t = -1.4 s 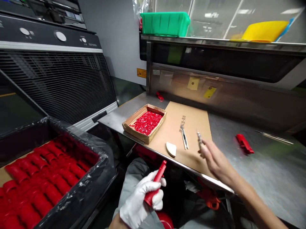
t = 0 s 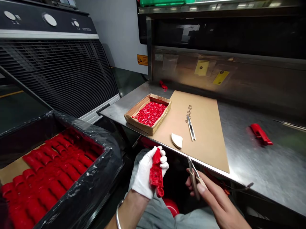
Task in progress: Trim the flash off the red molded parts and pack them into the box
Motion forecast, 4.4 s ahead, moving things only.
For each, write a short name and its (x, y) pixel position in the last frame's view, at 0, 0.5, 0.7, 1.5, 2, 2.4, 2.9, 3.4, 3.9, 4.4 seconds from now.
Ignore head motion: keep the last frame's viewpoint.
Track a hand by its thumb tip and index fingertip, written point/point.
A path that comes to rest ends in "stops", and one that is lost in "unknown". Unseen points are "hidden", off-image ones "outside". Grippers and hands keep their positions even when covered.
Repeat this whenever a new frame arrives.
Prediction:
red molded plastic part: (156, 173) (161, 184) (160, 186) (164, 189) (165, 188) (165, 191) (163, 188) (158, 183) (156, 165) (150, 156)
cream-handled flush cutters: (194, 176) (185, 199) (183, 200) (181, 200) (181, 199) (181, 201) (179, 199) (174, 192) (170, 175) (166, 165)
left hand: (158, 149)/(162, 148) (168, 156)/(171, 152) (169, 159)/(171, 153) (175, 163)/(174, 157) (177, 166)/(175, 160) (182, 173)/(180, 170) (172, 162)/(170, 158) (167, 157)/(167, 153) (160, 139)/(162, 138) (157, 130)/(159, 130)
right hand: (198, 188)/(188, 171) (191, 217)/(182, 183) (189, 218)/(181, 187) (192, 211)/(181, 187) (194, 208)/(181, 186) (202, 206)/(184, 190) (184, 205)/(180, 185) (180, 197)/(177, 182) (176, 174)/(177, 165) (172, 163)/(173, 157)

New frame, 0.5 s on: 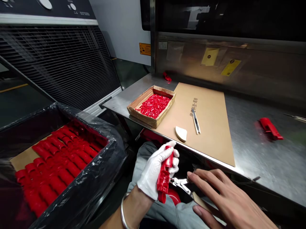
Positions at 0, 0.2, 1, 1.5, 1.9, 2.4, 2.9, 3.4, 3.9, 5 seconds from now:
red molded plastic part: (164, 175) (164, 177) (168, 179) (168, 178) (169, 182) (167, 179) (162, 174) (160, 156) (155, 147) (141, 133)
cream-handled flush cutters: (188, 189) (186, 190) (184, 190) (184, 189) (184, 191) (182, 189) (178, 183) (174, 167) (170, 157) (156, 148)
left hand: (172, 148)/(175, 144) (173, 151)/(175, 145) (180, 155)/(178, 149) (181, 158)/(179, 152) (186, 165)/(184, 162) (177, 154)/(174, 150) (172, 148)/(171, 145) (165, 130)/(166, 130) (162, 121)/(163, 122) (139, 113)/(136, 104)
right hand: (195, 206)/(187, 175) (194, 207)/(186, 178) (196, 201)/(185, 178) (198, 198)/(185, 178) (208, 197)/(189, 181) (188, 195)/(183, 176) (184, 188)/(182, 173) (181, 165)/(182, 157) (177, 154)/(178, 149) (163, 148)/(170, 150)

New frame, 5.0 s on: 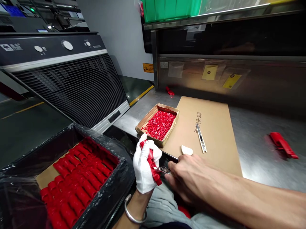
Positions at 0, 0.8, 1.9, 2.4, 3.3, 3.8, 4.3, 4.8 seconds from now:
red molded plastic part: (152, 163) (156, 168) (144, 170) (159, 177) (162, 177) (161, 178) (165, 181) (169, 181)
cream-handled flush cutters: (166, 170) (167, 169) (172, 126) (175, 181) (177, 180) (174, 181) (177, 183) (180, 187)
left hand: (150, 143)/(147, 134) (162, 144)/(163, 147) (146, 145)/(151, 144) (162, 150)/(166, 146) (167, 150)/(169, 148) (166, 150)/(169, 150) (172, 153)/(175, 155) (177, 156)/(177, 158)
right hand: (173, 175)/(179, 177) (179, 171)/(175, 166) (175, 130)/(173, 122) (179, 186)/(177, 171) (186, 185)/(178, 171) (185, 187)/(181, 179) (187, 191)/(180, 178) (194, 190)/(188, 185)

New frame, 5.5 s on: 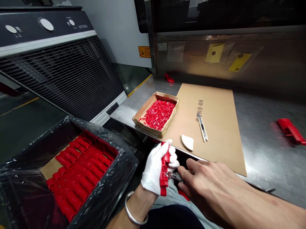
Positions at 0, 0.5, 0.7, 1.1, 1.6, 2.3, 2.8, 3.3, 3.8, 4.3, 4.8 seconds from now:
left hand: (171, 143)/(171, 145) (170, 141)/(173, 140) (172, 140)/(173, 139) (172, 142)/(174, 141) (169, 140)/(171, 138) (168, 142)/(172, 140) (169, 142)/(173, 141) (171, 142)/(175, 144) (171, 142)/(176, 143) (172, 143)/(177, 143) (172, 143)/(173, 143)

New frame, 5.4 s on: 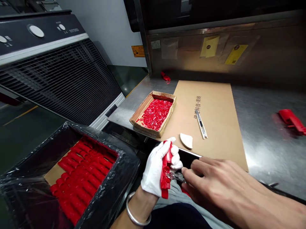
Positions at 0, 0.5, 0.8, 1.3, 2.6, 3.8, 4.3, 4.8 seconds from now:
red molded plastic part: (166, 170) (177, 131) (181, 134) hidden (178, 129) stops
red molded plastic part: (292, 122) (292, 122) (296, 113) (305, 117) (174, 157) (177, 171) (182, 174) (184, 176)
cream-handled flush cutters: (180, 177) (284, 111) (291, 115) (305, 111) (205, 162) (199, 179) stops
white wedge-shaped sponge: (186, 141) (186, 141) (188, 135) (199, 138) stops
left hand: (172, 142)/(174, 142) (188, 130)/(182, 127) (186, 118)/(180, 114) unknown
right hand: (187, 179)/(192, 184) (279, 112)/(281, 114) (286, 116)/(295, 117) (292, 112)/(288, 114) (205, 160)/(197, 154) (209, 189)/(199, 170) (209, 187)/(197, 170) (214, 189)/(200, 179)

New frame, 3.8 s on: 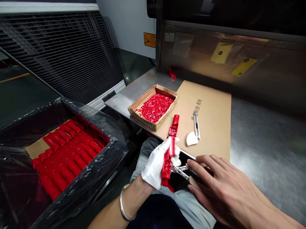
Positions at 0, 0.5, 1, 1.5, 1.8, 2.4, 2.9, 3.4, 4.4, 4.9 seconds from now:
red molded plastic part: (168, 162) (173, 165) (173, 169) (172, 164) (170, 164) (173, 164) (173, 168) (172, 168) (169, 159) (165, 156)
cream-handled flush cutters: (186, 173) (186, 173) (185, 175) (184, 172) (182, 173) (183, 172) (183, 174) (181, 173) (178, 164) (174, 161)
left hand: (173, 138)/(178, 140) (180, 143)/(180, 150) (185, 150)/(186, 156) (178, 141)/(181, 148) (176, 141)/(180, 145) (179, 141)/(184, 146) (184, 149)/(186, 156) (184, 149)/(188, 154) (176, 140)/(183, 145) (175, 138)/(178, 143)
right hand: (194, 183)/(188, 165) (194, 182)/(186, 165) (198, 184)/(187, 174) (188, 178)/(189, 171) (187, 179)/(187, 177) (189, 178)/(186, 165) (194, 179)/(186, 168) (188, 178)/(184, 167) (188, 171)/(184, 164) (188, 171)/(183, 170)

